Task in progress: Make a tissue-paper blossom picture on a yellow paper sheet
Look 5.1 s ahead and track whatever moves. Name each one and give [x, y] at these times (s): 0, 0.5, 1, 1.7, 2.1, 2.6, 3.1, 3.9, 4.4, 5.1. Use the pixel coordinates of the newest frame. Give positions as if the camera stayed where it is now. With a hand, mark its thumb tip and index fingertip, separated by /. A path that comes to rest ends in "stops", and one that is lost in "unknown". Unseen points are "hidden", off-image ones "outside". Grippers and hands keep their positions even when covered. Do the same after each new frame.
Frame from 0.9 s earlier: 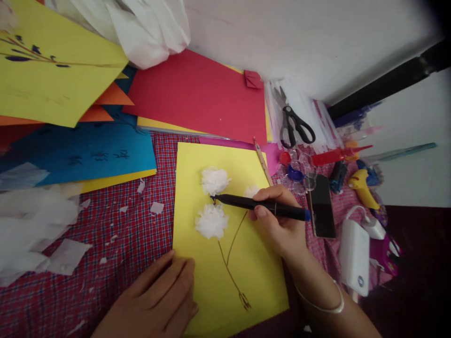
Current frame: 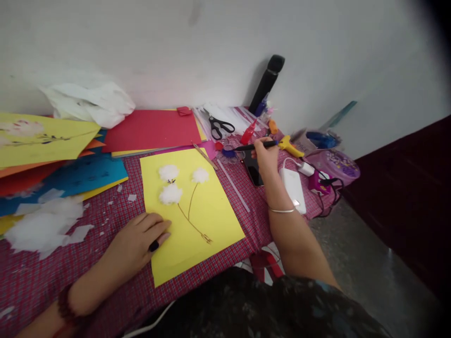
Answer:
black brush pen with blue end: [255, 146] [239, 149] [244, 148] [219, 164] [227, 187] [224, 186] [217, 182] [224, 191] [220, 196] [223, 189]
black pen cap: [154, 246] [152, 245] [152, 250] [156, 266] [154, 273] [154, 271] [153, 271] [153, 270] stops
left hand: [167, 232]/[171, 228] [167, 233]/[170, 227] [165, 235]/[171, 230] [164, 247]/[171, 239] [157, 253]/[170, 246] [157, 252]/[170, 242] [157, 255]/[169, 243] [158, 253]/[171, 239] [159, 253]/[172, 239] [164, 248]/[172, 235]
right hand: [254, 136]/[257, 142] [238, 145]/[239, 148] [242, 145]/[244, 146] [216, 164]/[216, 164] [222, 187]/[220, 185] [218, 187]/[216, 183] [211, 183]/[211, 182] [215, 193]/[215, 190] [211, 198]/[210, 197] [215, 190]/[215, 187]

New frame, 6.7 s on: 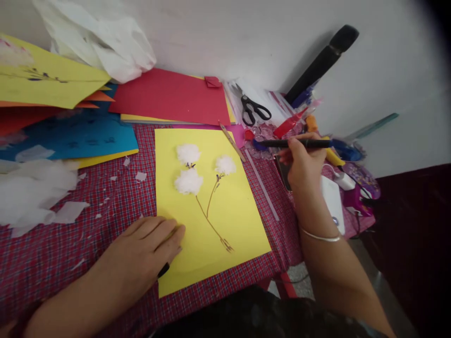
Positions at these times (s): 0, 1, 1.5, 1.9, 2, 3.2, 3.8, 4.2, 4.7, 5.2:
black brush pen with blue end: [295, 144] [278, 153] [287, 144] [275, 148] [273, 150] [245, 181] [299, 143] [291, 149] [282, 146] [277, 143]
left hand: [171, 242]/[184, 235] [158, 247]/[184, 238] unknown
right hand: [287, 138]/[291, 143] [278, 148]/[280, 150] [288, 138]/[284, 141] [273, 144]/[271, 144] [269, 146]/[268, 148] [243, 180]/[243, 180] [297, 136]/[296, 139] [289, 137]/[287, 144] [281, 142]/[279, 147] [276, 139]/[275, 142]

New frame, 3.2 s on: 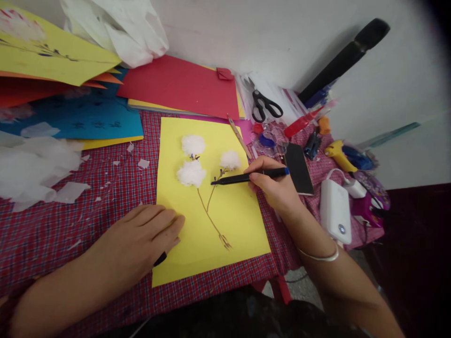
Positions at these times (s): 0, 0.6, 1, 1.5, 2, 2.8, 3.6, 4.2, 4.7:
black brush pen with blue end: [250, 177] [310, 142] [301, 148] [291, 145] [287, 141] [271, 185] [253, 219] [332, 162] [288, 138]
left hand: [170, 234]/[183, 230] [147, 234]/[182, 226] [163, 237]/[182, 225] [161, 230]/[184, 221] [171, 231]/[184, 222] [172, 232]/[181, 229] [175, 238]/[186, 226] [179, 237]/[179, 227] [177, 238]/[175, 235]
right hand: [248, 176]/[247, 176] [310, 134]/[308, 138] [301, 135]/[297, 143] [291, 140]/[288, 146] [286, 136]/[284, 140] [266, 173]/[260, 179] [240, 219]/[240, 213] [328, 152]/[320, 158] [285, 131]/[288, 135]

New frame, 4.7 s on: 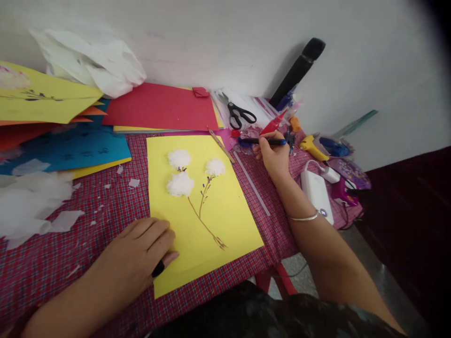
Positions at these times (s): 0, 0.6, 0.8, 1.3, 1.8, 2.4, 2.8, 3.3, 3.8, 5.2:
black brush pen with blue end: [262, 142] [276, 157] [249, 208] [240, 209] [242, 202] [241, 199] [283, 141] [262, 138] [274, 146] [273, 135]
left hand: [174, 248]/[172, 246] [172, 247]/[181, 236] [174, 245]/[180, 236] [175, 245]/[178, 239] [174, 244]/[178, 237] [173, 244]/[178, 238] [174, 245]/[170, 247] [175, 245]/[171, 248] [171, 242]/[180, 237] [173, 243]/[173, 243]
right hand: [259, 136]/[262, 139] [275, 151]/[269, 152] [245, 204]/[241, 204] [234, 207]/[231, 206] [237, 196]/[238, 200] [236, 191]/[237, 199] [281, 132]/[285, 138] [257, 131]/[262, 136] [269, 140]/[264, 143] [270, 131]/[274, 132]

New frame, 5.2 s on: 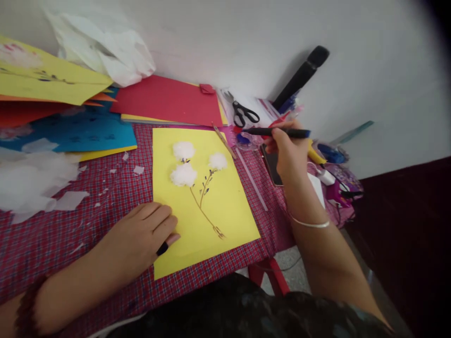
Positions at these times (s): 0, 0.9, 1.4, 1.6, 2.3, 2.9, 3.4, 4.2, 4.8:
black brush pen with blue end: [276, 132] [270, 138] [227, 178] [222, 178] [280, 138] [256, 138] [261, 140] [230, 181] [225, 182]
left hand: [175, 228]/[174, 230] [175, 230]/[181, 224] [177, 229]/[181, 223] [177, 230]/[180, 223] [177, 230]/[178, 230] [175, 230]/[176, 231] [172, 231]/[182, 225] stops
right hand: [274, 128]/[277, 130] [267, 133]/[270, 138] [222, 175]/[219, 176] [218, 176]/[216, 177] [285, 130]/[280, 134] [253, 131]/[252, 134] [261, 131]/[259, 141] [230, 172]/[226, 180] [220, 172]/[223, 181]

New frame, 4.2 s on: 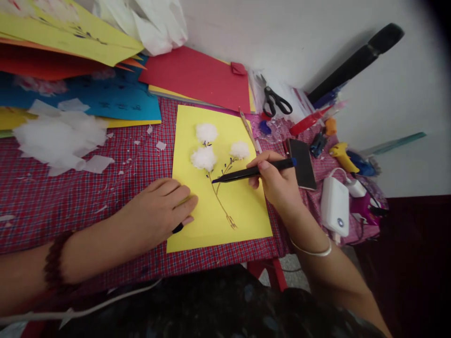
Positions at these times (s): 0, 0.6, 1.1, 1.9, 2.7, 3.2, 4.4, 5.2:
black brush pen with blue end: [254, 171] [247, 171] [308, 133] [287, 133] [254, 194] [249, 195] [284, 128] [265, 193]
left hand: [190, 212]/[193, 205] [191, 211]/[194, 206] [179, 209]/[198, 206] [175, 213]/[197, 206] [189, 209]/[189, 209] [189, 211]/[188, 209] [187, 210]/[190, 210] [186, 208]/[193, 206]
right hand: [257, 161]/[248, 169] [245, 159]/[244, 170] [314, 127]/[310, 128] [285, 127]/[283, 130] [249, 198]/[249, 194] [245, 197]/[243, 195] [284, 121]/[280, 125] [268, 191]/[264, 186]

